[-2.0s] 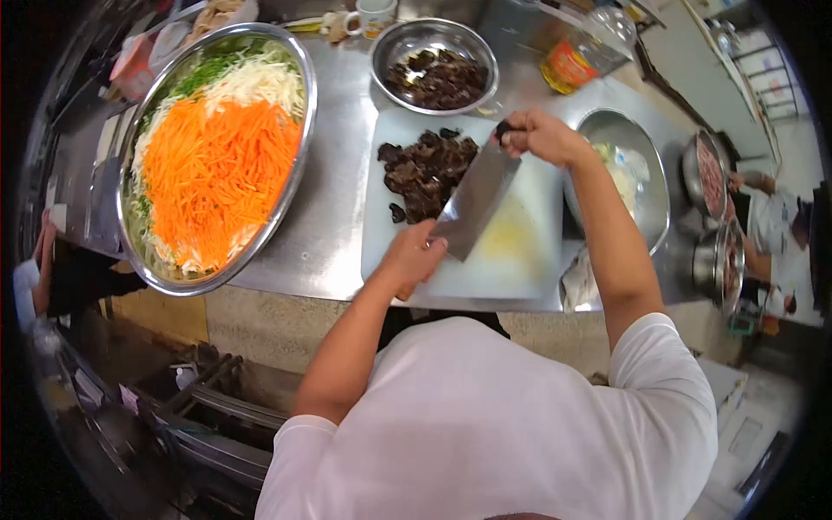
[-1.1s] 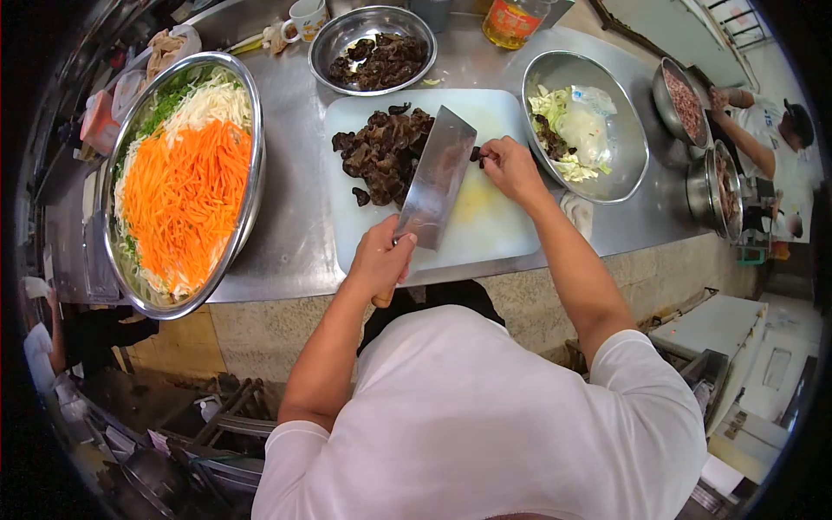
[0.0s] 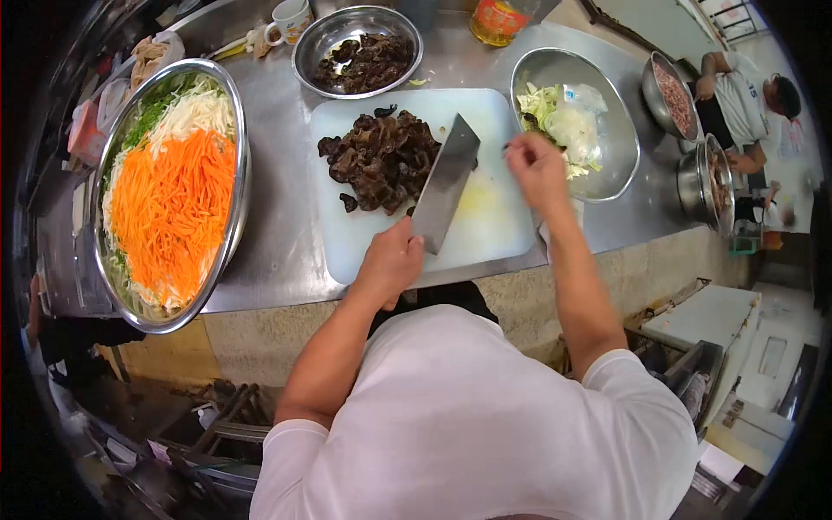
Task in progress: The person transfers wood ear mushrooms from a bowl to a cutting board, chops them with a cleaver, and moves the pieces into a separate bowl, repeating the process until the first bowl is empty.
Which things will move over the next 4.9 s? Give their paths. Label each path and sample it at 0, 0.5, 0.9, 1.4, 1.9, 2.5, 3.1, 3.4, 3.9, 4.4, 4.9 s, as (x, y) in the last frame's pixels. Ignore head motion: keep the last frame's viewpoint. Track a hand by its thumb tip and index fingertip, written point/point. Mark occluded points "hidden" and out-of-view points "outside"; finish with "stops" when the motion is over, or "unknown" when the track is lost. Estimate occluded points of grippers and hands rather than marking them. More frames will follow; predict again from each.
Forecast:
steel cleaver with wooden handle: (443, 187) (430, 174) (423, 180) (431, 183) (427, 175) (447, 197) (455, 193) (451, 178) (422, 173) (414, 169) (421, 172)
dark wood ear mushroom piece: hidden hidden (323, 64) (416, 98) (477, 162) (486, 166) (491, 164) (482, 163) hidden hidden hidden
small bunch of wood ear mushrooms: hidden hidden hidden hidden hidden hidden hidden hidden hidden (339, 43) (433, 60)
left hand: (419, 237)/(410, 243) (411, 224)/(402, 228) (410, 225)/(402, 227) (412, 225)/(408, 219) (414, 230)/(415, 229) (427, 245)/(424, 247) (429, 237)/(425, 237) (431, 234)/(420, 237) (401, 225)/(393, 232) (397, 219)/(390, 221) (401, 224)/(395, 228)
right hand: (509, 150)/(511, 146) (380, 53)/(374, 50) (320, 67)/(315, 63) (404, 112)/(397, 108) (486, 161)/(486, 153) (492, 163)/(493, 158) (493, 165)/(499, 165) (538, 157)/(539, 155) (435, 72)/(437, 66) (346, 39)/(339, 38) (440, 46)/(438, 45)

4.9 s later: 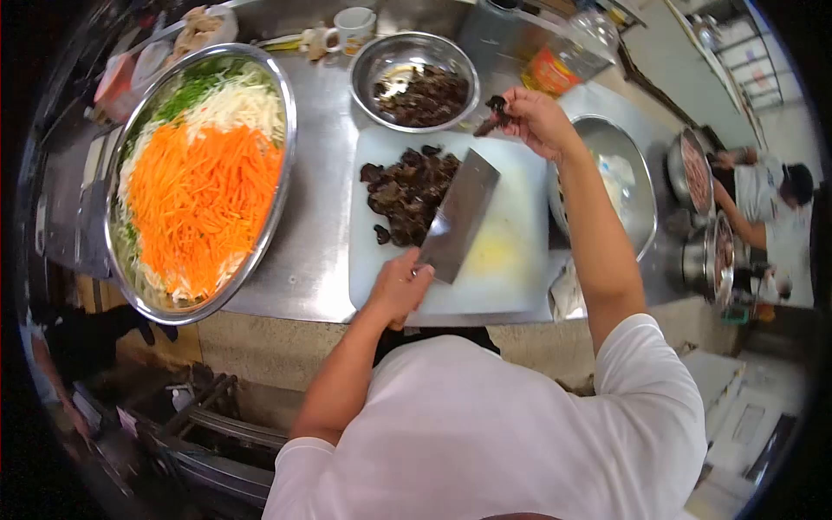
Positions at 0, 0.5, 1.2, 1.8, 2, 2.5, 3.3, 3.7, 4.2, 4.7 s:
steel cleaver with wooden handle: (458, 218) (441, 209) (420, 217) (361, 201) (371, 197) (356, 199) (361, 208) (356, 208) (367, 215) (363, 208)
small bunch of wood ear mushrooms: (494, 114) (495, 205) (492, 215) (474, 202) hidden hidden hidden hidden hidden hidden
dark wood ear mushroom piece: hidden hidden hidden hidden hidden hidden (429, 76) (417, 181) hidden hidden
dark wood ear mushroom piece: hidden hidden hidden hidden hidden hidden hidden hidden (376, 67) (461, 101)
left hand: (430, 266)/(422, 268) (421, 267)/(424, 257) (407, 276)/(408, 275) (366, 263)/(365, 260) (374, 258)/(374, 255) (365, 266)/(366, 263) (371, 272)/(372, 267) (365, 271)/(367, 267) (375, 280)/(374, 275) (367, 276)/(368, 269)
right hand: (504, 102)/(503, 101) (499, 210)/(496, 196) (497, 201)/(499, 197) (474, 178)/(473, 167) (451, 197)/(453, 192) (412, 80)/(424, 45) (416, 68)/(416, 72) (421, 182)/(418, 170) (375, 55)/(373, 49) (460, 96)/(461, 95)

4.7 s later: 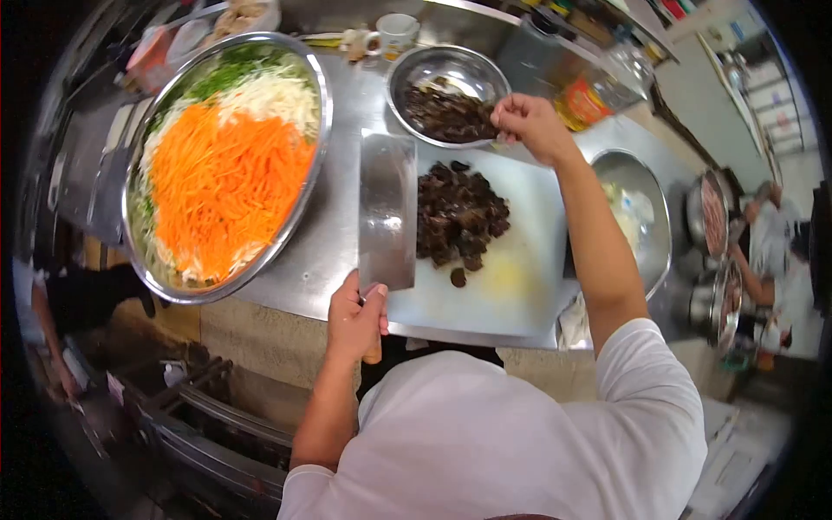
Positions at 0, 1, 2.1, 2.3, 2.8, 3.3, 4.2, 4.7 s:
steel cleaver with wooden handle: (387, 216) (487, 292) (500, 269) (484, 254) (481, 249) (480, 244) (498, 255) (500, 253)
dark wood ear mushroom piece: (495, 122) (549, 253) hidden hidden hidden hidden hidden hidden
dark wood ear mushroom piece: hidden hidden hidden hidden hidden (460, 94) (534, 239) hidden
left hand: (383, 283)/(385, 276) (447, 328)/(443, 326) (464, 304)/(452, 304) (450, 293)/(444, 291) (444, 286)/(444, 285) (445, 281)/(437, 283) (460, 298)/(449, 301) (462, 287)/(452, 284)
right hand: (496, 117)/(496, 116) (554, 246)/(559, 243) (551, 255)/(554, 253) (608, 240)/(610, 236) (434, 83)/(427, 75) (456, 83)/(456, 82) (537, 243)/(541, 240) (543, 241)/(544, 239)

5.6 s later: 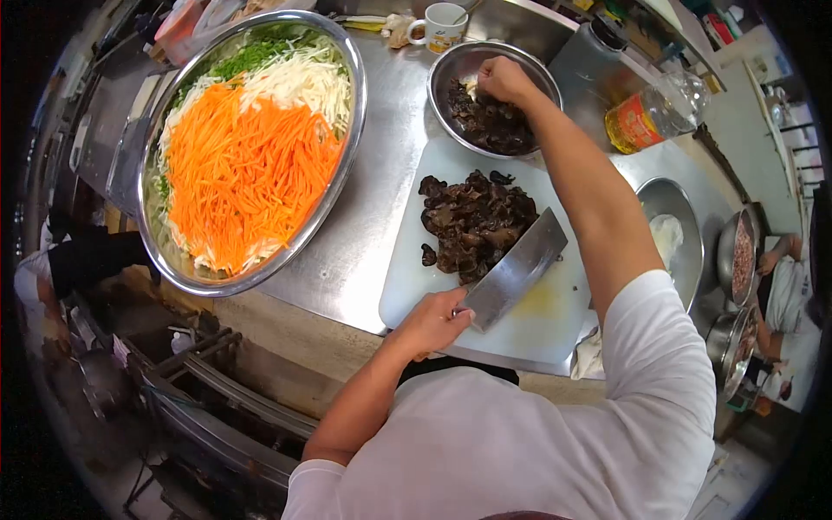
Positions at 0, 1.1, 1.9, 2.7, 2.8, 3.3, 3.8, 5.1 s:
steel cleaver with wooden handle: (511, 272) (507, 277) (507, 277) (509, 277) (508, 277) (508, 277) (507, 277) (512, 300)
dark wood ear mushroom piece: hidden hidden hidden hidden hidden (505, 94) (558, 255) (560, 279)
left hand: (469, 310)/(461, 312) (474, 312)/(465, 310) (472, 311)/(465, 308) (470, 312)/(466, 303) (470, 313)/(460, 309) (472, 312)/(461, 310) (471, 324)/(471, 318) (465, 337)/(458, 336)
right hand: (482, 75)/(485, 77) (481, 88)/(478, 82) (458, 91)/(456, 87) (463, 206)/(461, 198) (460, 120)/(462, 119) (504, 80)/(501, 77) (561, 237)/(562, 242) (565, 290)/(572, 284)

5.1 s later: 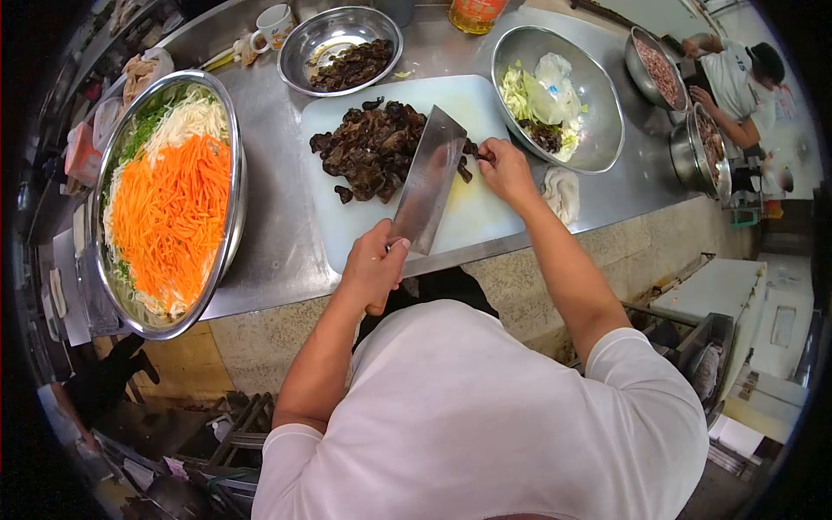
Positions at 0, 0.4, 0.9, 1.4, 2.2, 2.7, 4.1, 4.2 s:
steel cleaver with wooden handle: (426, 185) (439, 189) (433, 168) (423, 160) (425, 158) (425, 164) (427, 179) (426, 177)
dark wood ear mushroom piece: hidden hidden hidden hidden (383, 33) (458, 139) (465, 146) (464, 145)
left hand: (405, 239)/(399, 243) (414, 238)/(404, 245) (407, 219)/(400, 221) (407, 210)/(402, 215) (408, 207)/(400, 214) (411, 219)/(410, 217) (411, 235)/(407, 239) (409, 234)/(405, 237)
right hand: (481, 160)/(485, 151) (485, 156)/(485, 150) (547, 117)/(545, 111) (348, 66)/(333, 54) (383, 38)/(380, 27) (466, 149)/(461, 138) (475, 146)/(474, 139) (474, 144)/(474, 137)

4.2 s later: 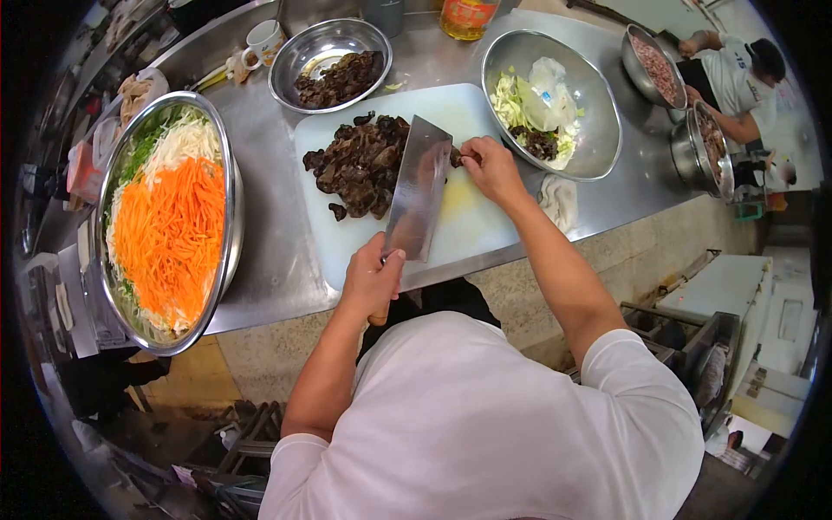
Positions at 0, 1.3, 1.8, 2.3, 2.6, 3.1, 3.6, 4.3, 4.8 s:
steel cleaver with wooden handle: (417, 192) (418, 172) (407, 178) (413, 170) (414, 172) (415, 188) (426, 199) (431, 200) (434, 198)
dark wood ear mushroom piece: hidden hidden (298, 85) (340, 71) (453, 149) (469, 158) (467, 160) (470, 160) (466, 169)
left hand: (402, 250)/(399, 254) (401, 224)/(392, 228) (397, 221)/(386, 229) (397, 219)/(389, 220) (400, 224)/(397, 225) (403, 243)/(401, 246) (409, 254)/(408, 256) (415, 249)/(416, 248) (417, 248)/(416, 244)
right hand: (467, 156)/(466, 148) (368, 73)/(370, 68) (299, 89)/(287, 72) (335, 67)/(337, 67) (446, 156)/(445, 152) (468, 161)/(472, 148) (471, 159)/(471, 152) (475, 157)/(476, 152) (475, 168)/(475, 165)

